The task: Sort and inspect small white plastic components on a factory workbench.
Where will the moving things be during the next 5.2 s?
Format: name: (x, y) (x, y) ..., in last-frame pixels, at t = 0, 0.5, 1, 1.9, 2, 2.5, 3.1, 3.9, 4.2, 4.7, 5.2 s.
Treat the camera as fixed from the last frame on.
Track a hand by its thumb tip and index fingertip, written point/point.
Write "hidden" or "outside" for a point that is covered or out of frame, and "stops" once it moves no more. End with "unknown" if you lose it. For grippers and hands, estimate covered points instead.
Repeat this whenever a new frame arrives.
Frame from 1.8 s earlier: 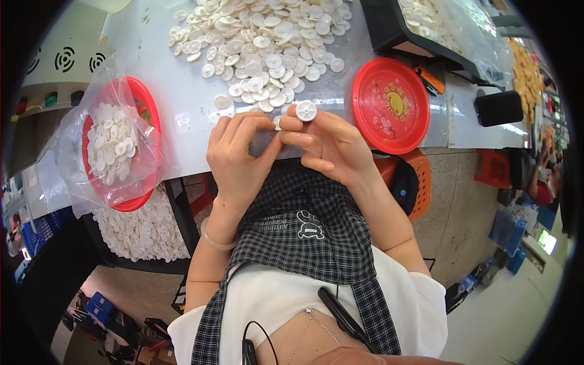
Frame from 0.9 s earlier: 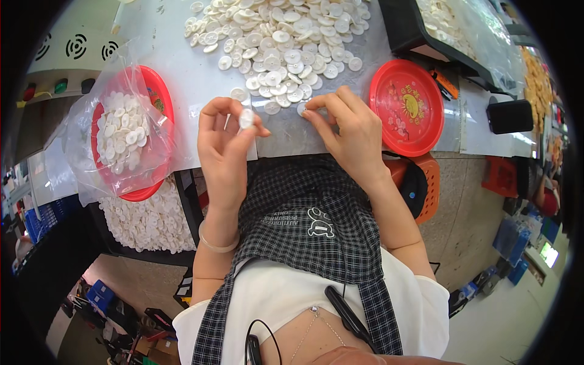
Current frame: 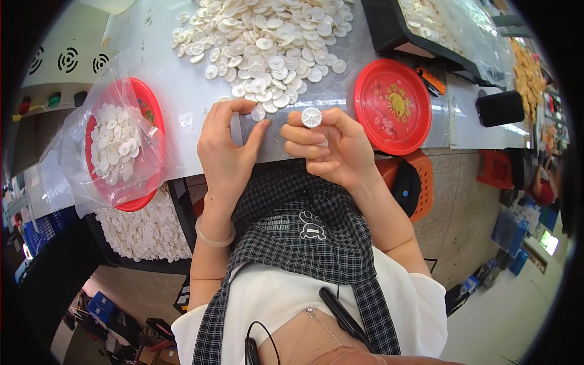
white plastic disc: (258, 113) (255, 127) (204, 116) hidden hidden hidden hidden hidden hidden hidden hidden
white plastic disc: hidden (282, 101) (288, 109) (293, 121) (292, 123) (298, 120) (330, 103) (374, 84) stops
white plastic disc: hidden (272, 107) (272, 107) (252, 126) (259, 129) (271, 136) hidden hidden hidden hidden hidden
white plastic disc: hidden hidden hidden (270, 107) (270, 107) (270, 107) (272, 110) (275, 134) (261, 147) (258, 151) (248, 141)
left hand: (265, 123)/(249, 108) (263, 139)/(250, 116) (224, 126)/(207, 99) (251, 135)/(253, 117) (263, 139)/(258, 117) (276, 150)/(269, 125) (282, 126)/(271, 100) (278, 148)/(289, 109) (267, 162)/(273, 116) (264, 160)/(265, 107) (256, 157)/(248, 102)
right hand: (320, 111)/(314, 125) (304, 114)/(301, 108) (300, 117)/(297, 107) (293, 135)/(293, 111) (293, 138)/(292, 112) (295, 138)/(295, 111) (302, 125)/(304, 124) (297, 126)/(296, 125) (299, 123)/(301, 124) (306, 117)/(309, 116) (286, 115)/(284, 101)

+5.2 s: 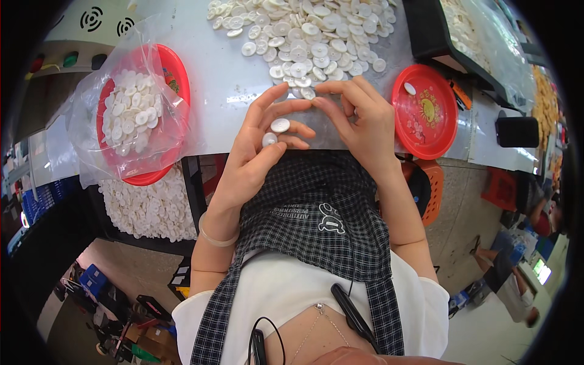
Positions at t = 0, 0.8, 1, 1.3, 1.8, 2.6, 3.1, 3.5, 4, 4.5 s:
white plastic disc: (308, 92) (323, 107) (324, 108) (324, 106) (331, 116) (358, 112) hidden hidden hidden hidden
white plastic disc: hidden (298, 91) (298, 91) (298, 91) (300, 94) (281, 109) (284, 115) hidden hidden hidden
white plastic disc: hidden (334, 85) (334, 85) (334, 85) (334, 85) (334, 85) (334, 85) (334, 85) (329, 97) (327, 106)
left hand: (289, 142)/(286, 85) (285, 141)/(282, 88) (281, 133)/(278, 87) (279, 115)/(279, 96) (295, 101)/(291, 94) (268, 107)/(290, 111) (274, 111)/(292, 119) (259, 89)/(262, 88) (292, 105)/(279, 85) (293, 98)/(273, 85)
right hand: (322, 104)/(323, 90) (332, 119)/(329, 106) (332, 124)/(334, 101) (321, 120)/(329, 98) (317, 134)/(337, 108) (350, 123)/(347, 104) (371, 96)/(357, 106) (337, 94)/(342, 80) (326, 109)/(334, 91) (321, 121)/(335, 99)

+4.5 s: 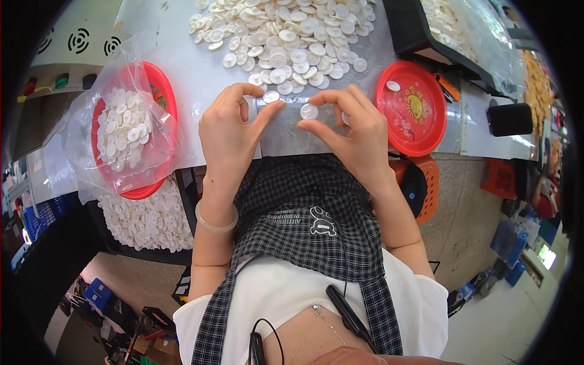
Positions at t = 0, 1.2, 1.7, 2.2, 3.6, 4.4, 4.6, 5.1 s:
white plastic disc: (285, 88) (276, 96) (281, 112) (287, 126) hidden hidden hidden hidden
white plastic disc: hidden hidden hidden hidden (253, 78) (259, 92) (255, 94) (242, 99)
white plastic disc: hidden hidden hidden hidden (287, 88) (310, 81) (316, 87) (329, 103)
left hand: (277, 105)/(256, 94) (283, 108)/(264, 97) (299, 125)/(281, 110) (298, 140)/(283, 119) (258, 89)/(247, 76) (262, 97)/(253, 96) (261, 96)/(250, 96) (235, 99)/(249, 103)
right hand: (305, 126)/(317, 103) (320, 88)/(317, 83) (319, 99)/(321, 91) (305, 103)/(312, 94) (303, 83)/(297, 92) (320, 72)/(298, 88) (324, 78)/(301, 89) (337, 83)/(314, 102)

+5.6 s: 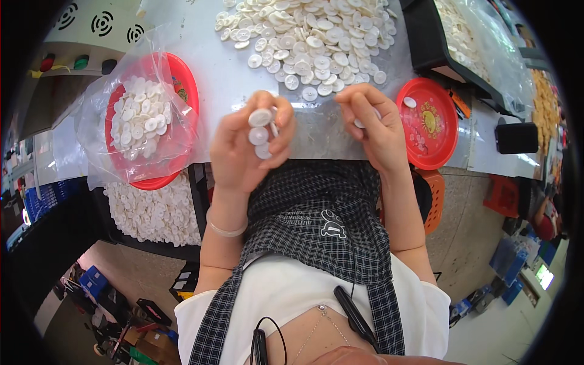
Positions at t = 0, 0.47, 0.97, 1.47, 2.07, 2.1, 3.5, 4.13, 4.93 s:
white plastic disc: (292, 82) (277, 96) (277, 108) (281, 113) hidden hidden hidden hidden hidden
white plastic disc: (309, 93) (312, 93) (319, 109) (336, 105) (340, 107) (342, 108) hidden hidden hidden
white plastic disc: hidden hidden (293, 82) (293, 82) (293, 82) (293, 82) (296, 117) hidden hidden
left hand: (251, 105)/(267, 110) (273, 102)/(267, 98) (268, 108)/(288, 111) (272, 111)/(287, 118) (258, 100)/(272, 124) (261, 100)/(274, 121) (296, 129)/(290, 106) (265, 109)/(269, 106) (292, 97)/(304, 103)
right hand: (355, 97)/(338, 104) (315, 100)/(321, 95) (327, 104)/(318, 105) (344, 97)/(323, 109) (347, 103)/(326, 111) (349, 103)/(328, 111) (341, 116)/(347, 113) (331, 114)/(340, 111) (372, 93)/(357, 104)

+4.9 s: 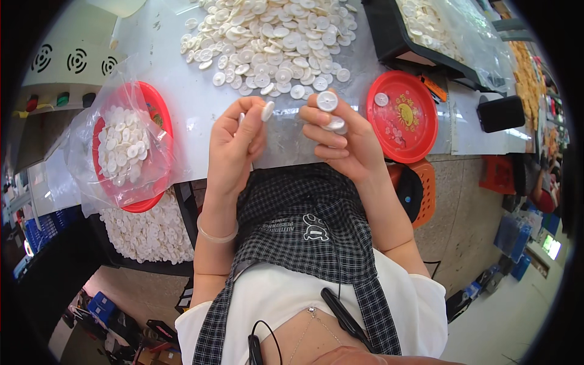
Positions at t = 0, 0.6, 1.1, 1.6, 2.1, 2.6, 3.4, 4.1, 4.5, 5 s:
white plastic disc: (267, 111) (250, 117) hidden hidden hidden hidden hidden hidden hidden hidden
white plastic disc: hidden hidden hidden hidden hidden (283, 124) (301, 116) (322, 115) (344, 116) hidden
white plastic disc: hidden hidden hidden hidden (251, 113) (255, 116) (257, 115) (274, 131) (278, 136) (234, 119)
left hand: (255, 110)/(268, 114) (243, 117)/(260, 118) (68, 180)/(74, 161) (195, 104)/(189, 87) (261, 129)/(258, 102) (257, 122)/(248, 113) (266, 123)/(247, 113) (286, 145)/(266, 124) (291, 149)/(271, 129) (249, 123)/(233, 102)
right hand: (334, 94)/(318, 106) (344, 88)/(319, 107) (84, 113)/(78, 128) (228, 96)/(224, 80) (311, 123)/(307, 99) (290, 133)/(296, 123) (307, 116)/(296, 118) (332, 113)/(304, 108) (365, 98)/(335, 96) (334, 110)/(336, 104)

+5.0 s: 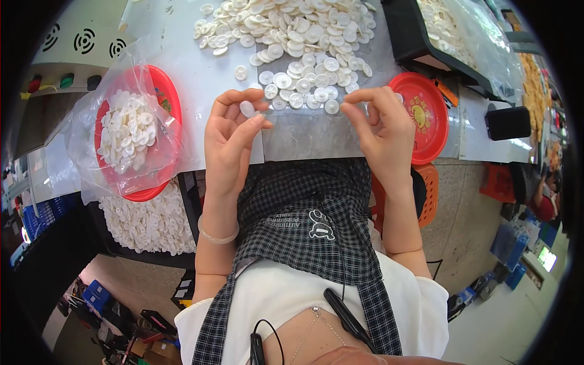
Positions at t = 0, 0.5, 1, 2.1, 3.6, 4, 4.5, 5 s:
white plastic disc: (331, 107) (324, 108) (332, 103) (440, 121) stops
white plastic disc: (279, 103) (280, 102) (267, 103) (269, 120) hidden hidden hidden hidden
white plastic disc: hidden hidden hidden hidden (332, 98) (336, 106) (428, 138) hidden
white plastic disc: hidden hidden (294, 101) (294, 101) (296, 104) (299, 94) (402, 109) (410, 111)
left hand: (262, 113)/(247, 90) (282, 109)/(274, 100) (261, 103)/(263, 101) (263, 115)/(268, 129) (296, 109)/(286, 99) (292, 96)/(286, 95) (388, 114)/(391, 87) (259, 113)/(257, 97)
right hand: (350, 106)/(352, 100) (330, 109)/(330, 108) (340, 100)/(316, 103) (347, 95)/(345, 89) (343, 98)/(322, 103) (348, 103)/(322, 107) (439, 139)/(421, 130) (316, 108)/(322, 103)

